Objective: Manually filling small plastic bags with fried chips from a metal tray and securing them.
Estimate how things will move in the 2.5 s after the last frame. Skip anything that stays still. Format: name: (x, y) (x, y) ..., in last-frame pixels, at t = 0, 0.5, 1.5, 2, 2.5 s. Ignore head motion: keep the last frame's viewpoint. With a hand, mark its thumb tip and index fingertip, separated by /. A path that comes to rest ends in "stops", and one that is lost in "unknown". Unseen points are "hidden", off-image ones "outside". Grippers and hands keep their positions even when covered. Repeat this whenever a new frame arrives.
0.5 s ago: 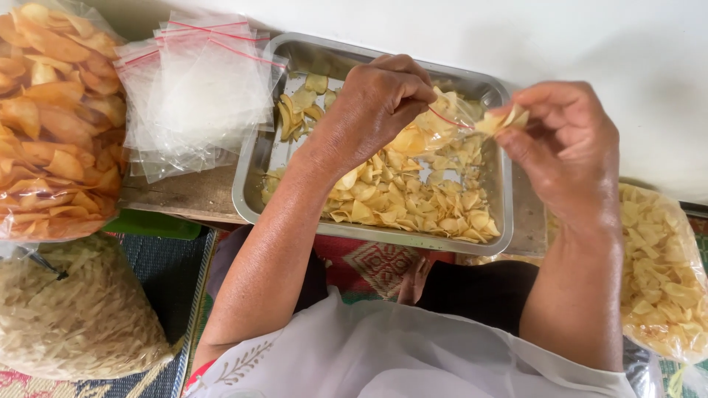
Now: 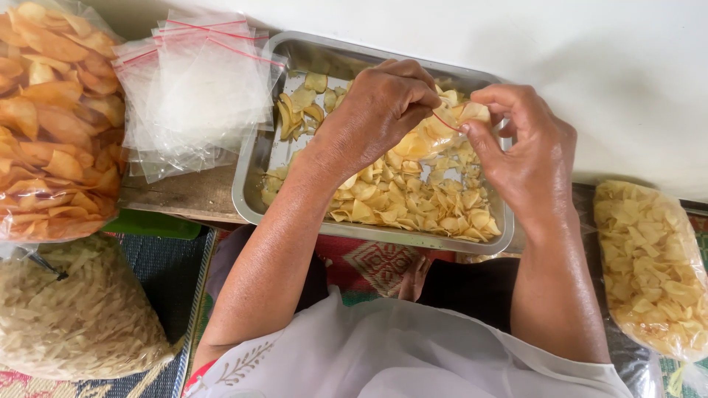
small clear zip bag of chips: (429, 132) (430, 134) (440, 135) (444, 143) (440, 147)
left hand: (431, 112)/(434, 109) (430, 112)/(437, 109) (428, 111)/(432, 103) (450, 144)/(453, 121) (447, 119)/(459, 123)
right hand: (468, 120)/(481, 99) (469, 117)/(480, 98) (488, 126)/(489, 121) (494, 122)/(510, 114) (494, 128)/(508, 117)

